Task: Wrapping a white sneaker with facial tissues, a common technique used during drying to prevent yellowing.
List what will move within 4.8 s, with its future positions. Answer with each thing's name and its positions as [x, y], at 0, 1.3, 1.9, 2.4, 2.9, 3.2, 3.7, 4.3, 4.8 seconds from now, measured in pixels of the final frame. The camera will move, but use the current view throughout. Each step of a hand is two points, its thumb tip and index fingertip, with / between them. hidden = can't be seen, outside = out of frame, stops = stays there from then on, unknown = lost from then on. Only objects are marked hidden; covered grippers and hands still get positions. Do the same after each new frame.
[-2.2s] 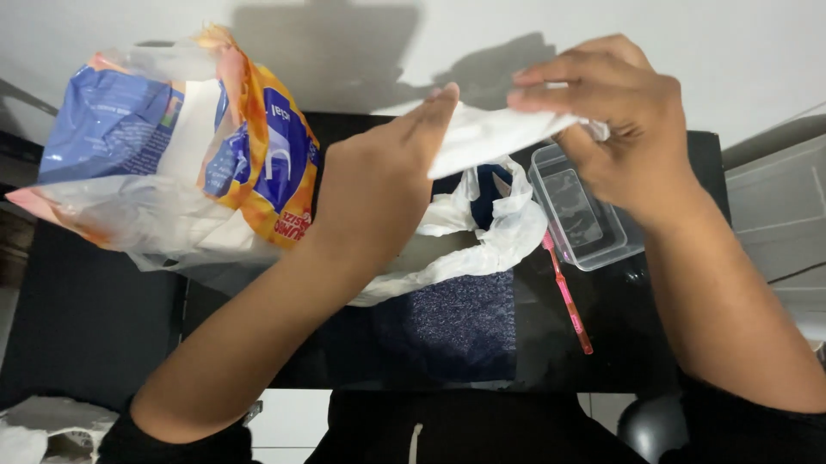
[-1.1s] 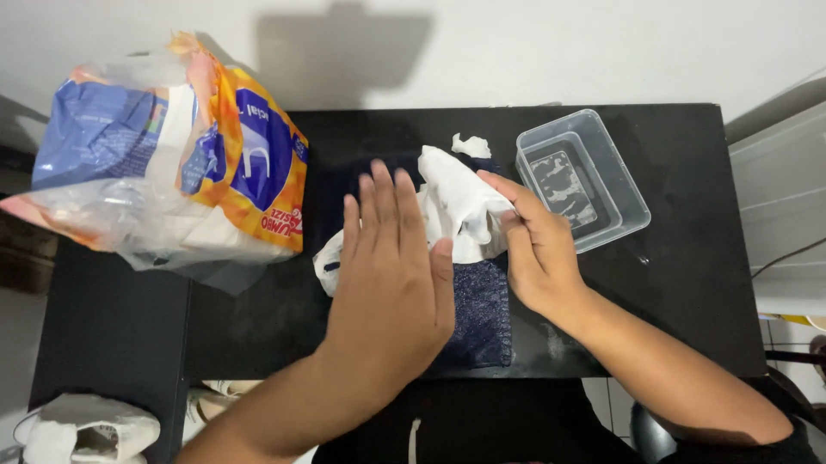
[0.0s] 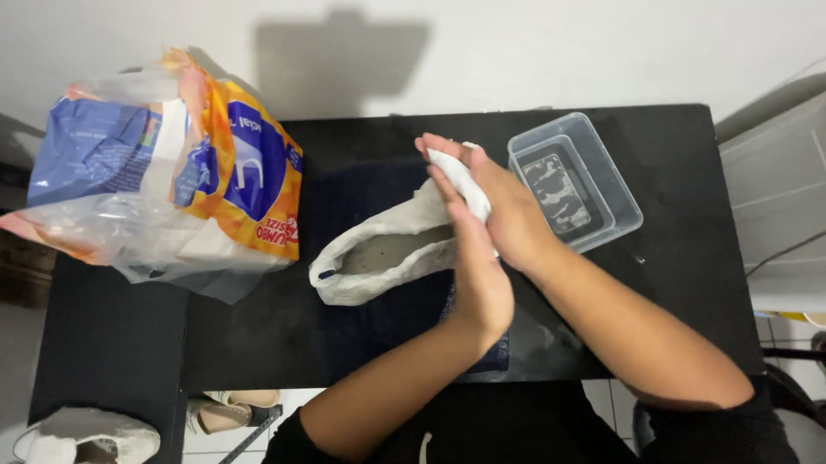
white sneaker covered in tissue: [413, 242] [433, 253] [453, 247] [444, 247] [358, 257] [379, 250] [399, 243] stops
white facial tissue: [462, 183] [478, 190] [492, 187] [490, 191] [491, 194] [499, 195] [474, 188] [460, 195] [480, 204]
left hand: [455, 195]/[436, 160] [437, 158]/[429, 159] [460, 181]/[438, 197] [456, 176]/[453, 166] [470, 181]/[441, 179] [468, 186]/[445, 127] [455, 175]/[424, 136] [430, 176]/[419, 137] [435, 177]/[419, 135]
right hand: [497, 150]/[459, 125] [488, 169]/[474, 140] [494, 164]/[493, 130] [498, 166]/[494, 132] [496, 171]/[492, 133] [509, 175]/[492, 132] [491, 163]/[456, 118] [477, 154]/[466, 117] [471, 167]/[451, 129]

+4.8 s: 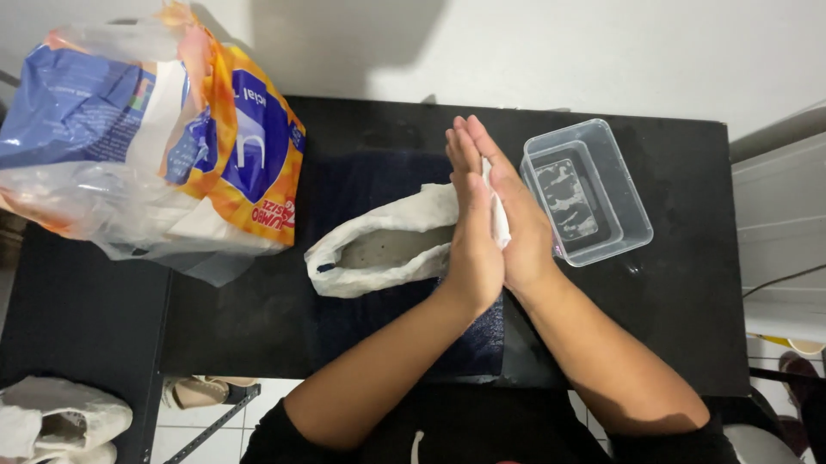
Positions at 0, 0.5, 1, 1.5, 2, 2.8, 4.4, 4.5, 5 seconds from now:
white facial tissue: [497, 206] [509, 194] [509, 184] [517, 206] stops
white facial tissue: hidden hidden hidden hidden hidden [152, 65] hidden [48, 7] [525, 131]
left hand: [458, 176]/[441, 127] [504, 230]/[463, 170] [575, 282]/[522, 195] [485, 297]/[467, 223] [157, 139]/[133, 154] [175, 137]/[184, 141] unknown
right hand: [495, 168]/[473, 123] [542, 154]/[502, 123] [548, 156]/[497, 123] [578, 160]/[536, 115] [619, 136]/[577, 103] [665, 157]/[629, 111] [670, 159]/[639, 123] [637, 168]/[637, 119] [625, 140]/[616, 81]

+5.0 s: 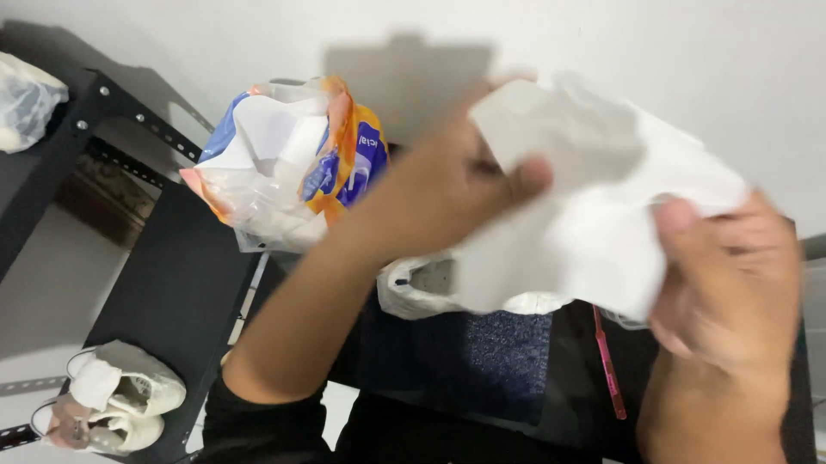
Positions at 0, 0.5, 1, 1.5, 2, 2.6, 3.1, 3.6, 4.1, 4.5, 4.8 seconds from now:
white facial tissue: [587, 193] [605, 190] [598, 152] [598, 175] [552, 258] [570, 254] [576, 252] [566, 253] stops
left hand: [542, 163]/[512, 130] [528, 158]/[547, 159] [522, 140]/[486, 93] [520, 136]/[512, 129] [525, 197]/[537, 198] [538, 194]/[543, 190] [543, 225]/[543, 204] [528, 224]/[528, 200] [546, 223]/[526, 202] [573, 207]/[557, 220] [564, 208]/[550, 222]
right hand: [666, 211]/[664, 168] [647, 185]/[652, 157] [667, 186]/[679, 167] [675, 189]/[714, 205] [600, 307]/[645, 285] [627, 289]/[659, 282] [609, 287]/[640, 274] [605, 285]/[636, 288] [605, 292]/[623, 291] [624, 296]/[611, 294] [619, 294]/[604, 293]

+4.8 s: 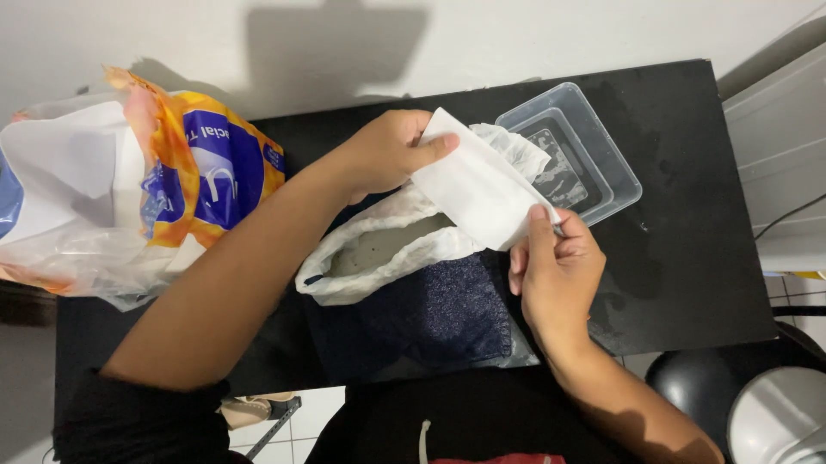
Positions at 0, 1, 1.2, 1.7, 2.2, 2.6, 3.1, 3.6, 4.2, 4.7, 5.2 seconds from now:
white facial tissue: [478, 182] [479, 198] [473, 188] [467, 183] [466, 179] [461, 185] [464, 188] [484, 194] [478, 191] [485, 178] [482, 180]
left hand: [455, 137]/[451, 155] [444, 155]/[448, 162] [446, 148]/[454, 151] [447, 134]/[453, 150] [446, 142]/[452, 157] [441, 146]/[447, 164] [413, 169]/[402, 162] [456, 186]/[455, 154] [445, 158]/[456, 161] [464, 189]/[425, 195] [460, 206]/[444, 180]
right hand: [539, 211]/[526, 214] [539, 224]/[543, 220] [528, 216]/[553, 203] [520, 212]/[521, 206] [510, 206]/[517, 173] [485, 195]/[504, 162] [499, 201]/[510, 173] [502, 216]/[507, 187] [515, 200]/[519, 175] [501, 211]/[524, 171] [470, 205]/[497, 188]

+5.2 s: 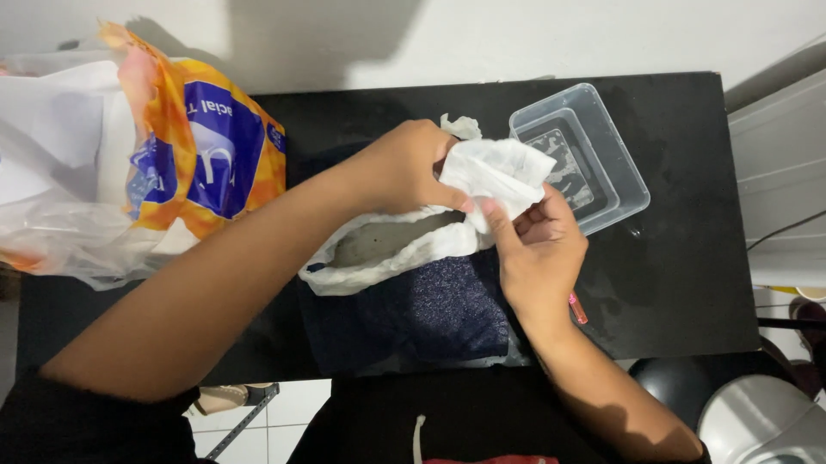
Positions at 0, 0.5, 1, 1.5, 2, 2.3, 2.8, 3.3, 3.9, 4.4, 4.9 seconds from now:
white sneaker covered in tissue: [413, 233] [411, 232] [411, 233] [414, 235] [414, 232] [415, 233] [411, 233] [402, 246] [400, 238] [401, 225] [398, 218]
white facial tissue: [496, 177] [497, 169] [488, 170] [494, 174] [488, 167] [489, 172] [488, 175] [503, 197] [493, 180] [490, 175] [491, 172]
left hand: [471, 202]/[454, 174] [467, 210]/[457, 170] [456, 197]/[437, 188] [466, 206]/[449, 176] [474, 181]/[441, 192] [478, 158]/[436, 186] [467, 177]/[469, 117] [456, 178]/[417, 139] [469, 157]/[424, 118] [438, 166]/[409, 116] [500, 139]/[450, 99]
right hand: [482, 201]/[510, 185] [484, 210]/[499, 206] [474, 203]/[493, 203] [482, 182]/[493, 178] [499, 176]/[494, 199] [500, 174]/[499, 185] [514, 169]/[505, 195] [541, 142]/[515, 197] [481, 140]/[454, 125] [512, 126]/[463, 95] [502, 131]/[449, 103]

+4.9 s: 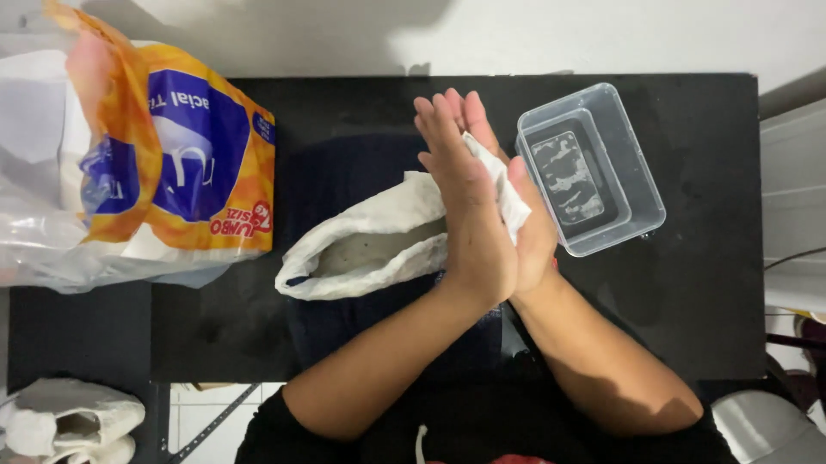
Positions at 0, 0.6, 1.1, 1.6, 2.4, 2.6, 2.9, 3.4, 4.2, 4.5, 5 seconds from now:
white sneaker covered in tissue: [394, 240] [397, 237] [390, 249] [411, 258] [440, 245] [453, 247] [452, 249] [436, 250] [428, 256] stops
white facial tissue: [501, 189] [503, 184] [503, 190] [511, 186] [510, 196] [514, 197] [516, 198] [511, 206] [502, 206] stops
left hand: [513, 156]/[459, 106] [499, 202]/[447, 148] [501, 228]/[454, 147] [340, 307]/[318, 274] [420, 233]/[429, 183] [447, 206]/[456, 198] [457, 204]/[471, 189] [448, 194]/[454, 205] [458, 205]/[465, 214] [437, 206]/[421, 225] [460, 199]/[425, 214]
right hand: [516, 146]/[458, 107] [531, 145]/[473, 105] [547, 159]/[479, 114] [473, 212]/[507, 137] [504, 222]/[509, 194] [518, 214]/[514, 196] [523, 215]/[521, 198] [504, 208]/[508, 186] [499, 199]/[492, 185] stops

